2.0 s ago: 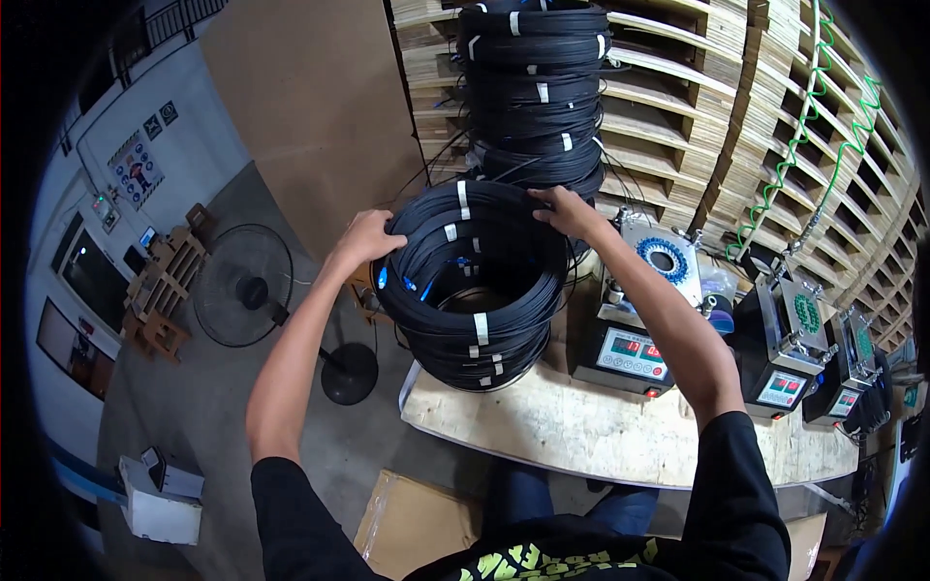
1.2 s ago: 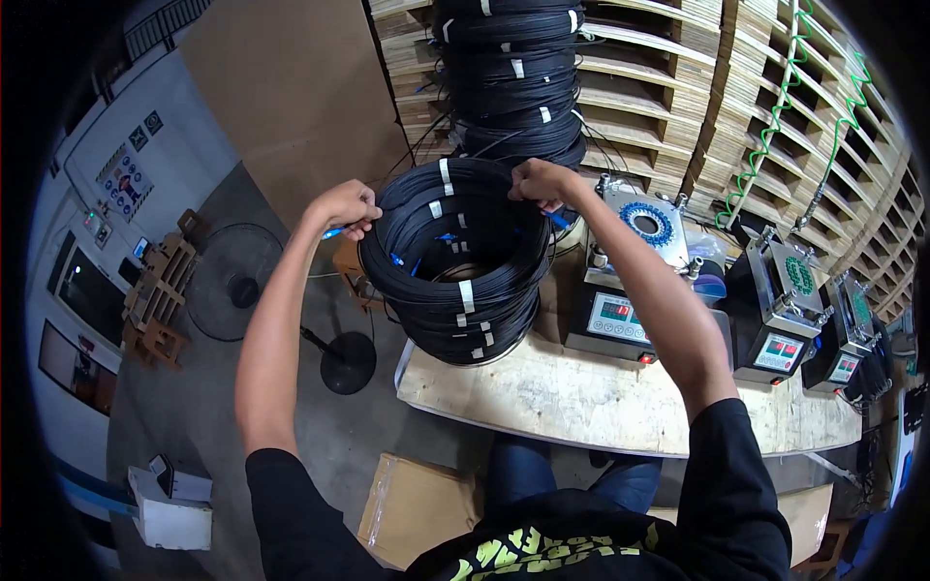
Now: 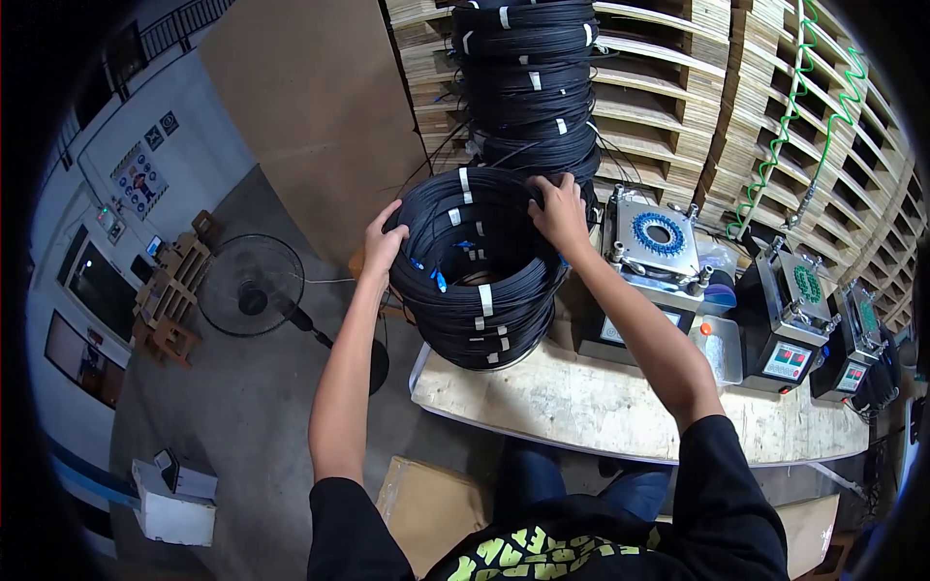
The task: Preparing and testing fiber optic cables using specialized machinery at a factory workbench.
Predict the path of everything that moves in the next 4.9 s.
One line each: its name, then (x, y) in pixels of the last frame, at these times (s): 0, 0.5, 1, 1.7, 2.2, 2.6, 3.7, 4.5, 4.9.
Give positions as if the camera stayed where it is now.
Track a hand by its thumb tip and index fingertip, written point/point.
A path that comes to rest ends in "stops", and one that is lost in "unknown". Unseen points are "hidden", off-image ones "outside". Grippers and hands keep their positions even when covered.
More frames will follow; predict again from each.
left hand: (404, 234)/(402, 205) (406, 229)/(400, 202) (372, 222)/(370, 219) (398, 222)/(397, 215) (424, 209)/(423, 189) (649, 316)/(660, 304) (864, 286)/(862, 284) (861, 370)/(858, 363) (886, 384)/(871, 395)
right hand: (540, 201)/(539, 178) (499, 236)/(501, 231) (527, 205)/(525, 181) (538, 207)/(547, 184) (547, 202)/(551, 170) (685, 283)/(673, 262) (885, 408)/(879, 417) (893, 372)/(892, 374) (885, 381)/(886, 381)

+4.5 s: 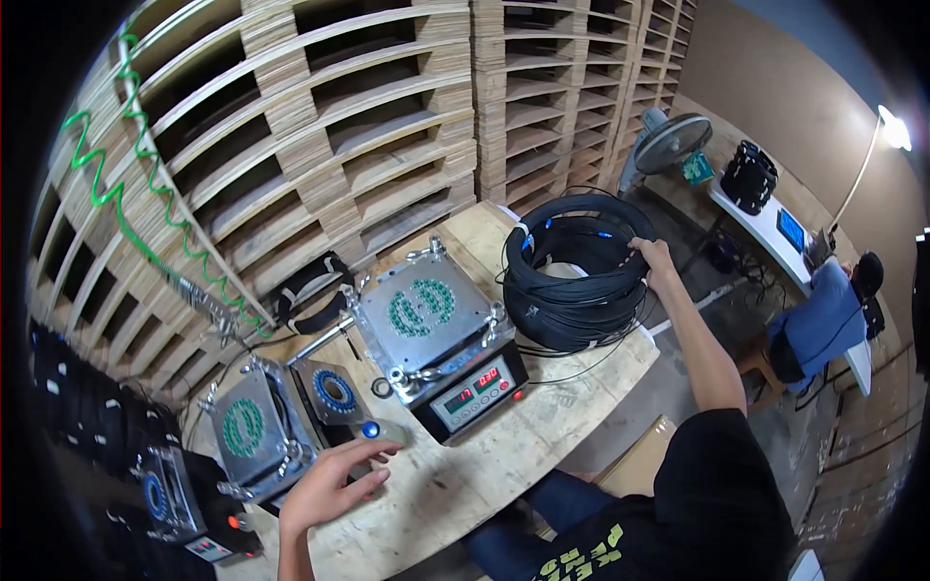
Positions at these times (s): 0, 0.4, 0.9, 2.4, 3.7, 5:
black coiled fiber cable with blue connectors: (578, 250) (586, 262) (583, 264) (447, 348) (457, 365) (462, 365)
left hand: (389, 476)/(396, 449) (580, 337)/(579, 342) (536, 291)/(527, 304) (344, 400)/(364, 396) (348, 329)/(343, 322) (319, 365)/(316, 363)
right hand: (631, 241)/(631, 245) (621, 267)/(625, 263) (618, 271)/(619, 259) (538, 266)/(518, 282) (457, 243)/(446, 239) (511, 246)/(511, 243)

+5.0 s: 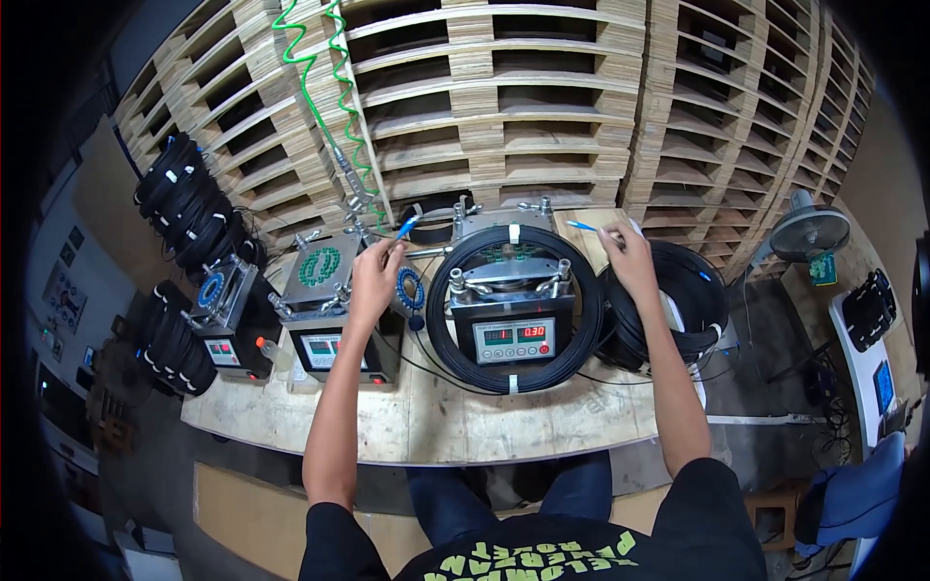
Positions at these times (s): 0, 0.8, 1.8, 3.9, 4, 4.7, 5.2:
left hand: (401, 246)/(400, 247) (346, 277)/(345, 266) (449, 209)/(459, 221) (523, 229)/(532, 217) (532, 241)/(542, 227) (502, 229)/(504, 233) (564, 283)/(570, 271)
right hand: (602, 232)/(605, 233) (667, 286)/(662, 285) (508, 208)/(490, 224) (567, 283)/(542, 302) (568, 284)/(543, 303) (567, 315)/(547, 338) (570, 321)/(553, 344)

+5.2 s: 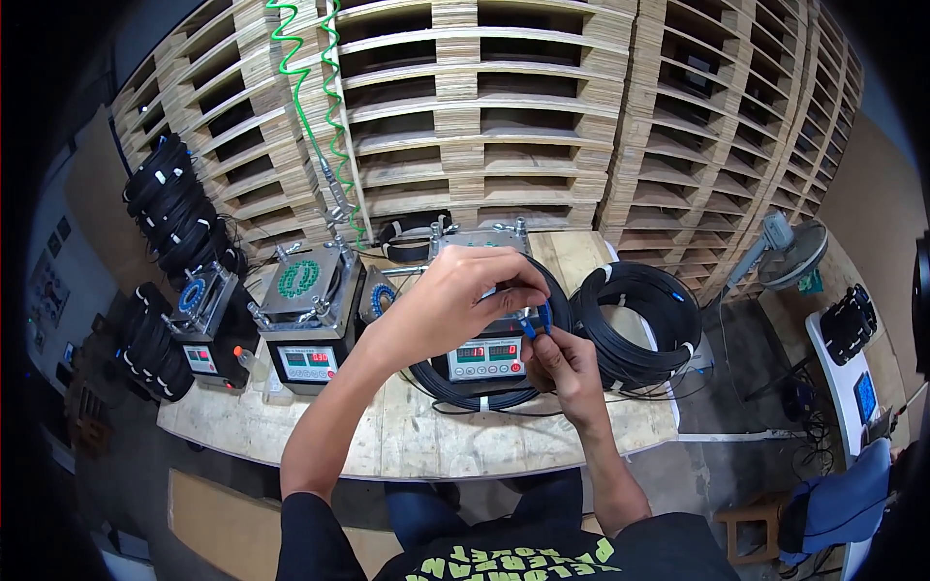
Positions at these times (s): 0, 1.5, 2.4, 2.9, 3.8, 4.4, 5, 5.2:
left hand: (536, 299)/(542, 287) (261, 369)/(260, 365) (445, 245)/(454, 234) (459, 268)/(457, 263) (467, 255)/(467, 254) (457, 246)/(456, 243) stops
right hand: (542, 337)/(526, 359) (573, 258)/(556, 271) (527, 242)/(516, 232) (508, 259)/(507, 259) (511, 271)/(506, 261) (512, 266)/(510, 256) (508, 259)/(505, 259) (497, 256)/(494, 257)

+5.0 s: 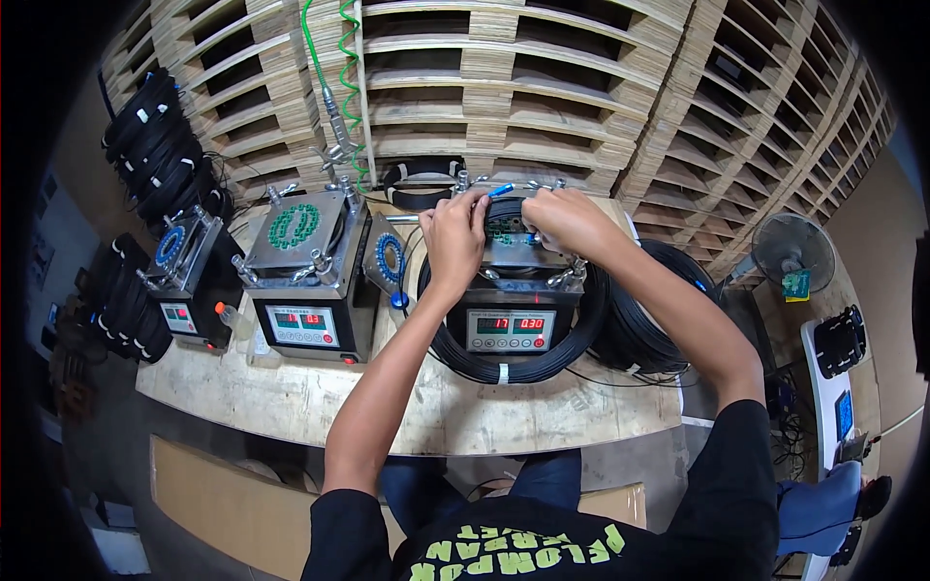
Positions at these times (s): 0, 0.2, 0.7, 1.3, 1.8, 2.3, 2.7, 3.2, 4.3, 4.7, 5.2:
left hand: (487, 201)/(485, 198) (484, 201)/(482, 201) (486, 201)/(482, 195) (503, 234)/(497, 227) (498, 226)/(488, 223) (504, 229)/(498, 226) (503, 231)/(501, 225) (507, 227)/(507, 220) (525, 220)/(533, 216) (501, 233)/(496, 232) (500, 235)/(498, 229)

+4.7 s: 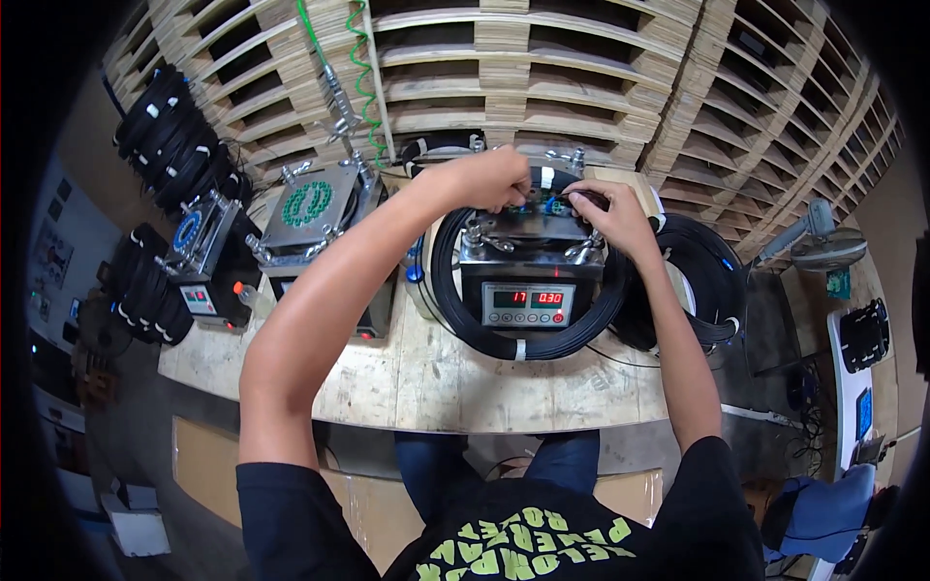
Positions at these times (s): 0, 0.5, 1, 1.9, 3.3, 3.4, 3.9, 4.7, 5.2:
left hand: (518, 204)/(513, 203) (517, 206)/(515, 199) (508, 207)/(510, 194) (513, 204)/(507, 195) (472, 172)/(477, 167) (462, 192)/(470, 186) (462, 200)/(470, 194) (516, 153)/(514, 154) (516, 166)/(527, 162)
right hand: (573, 199)/(566, 194) (571, 198)/(565, 192) (571, 197)/(564, 191) (571, 198)/(565, 194) (592, 189)/(584, 181) (585, 202)/(579, 185) (586, 206)/(582, 184) (534, 158)/(548, 149) (576, 147)/(572, 157)

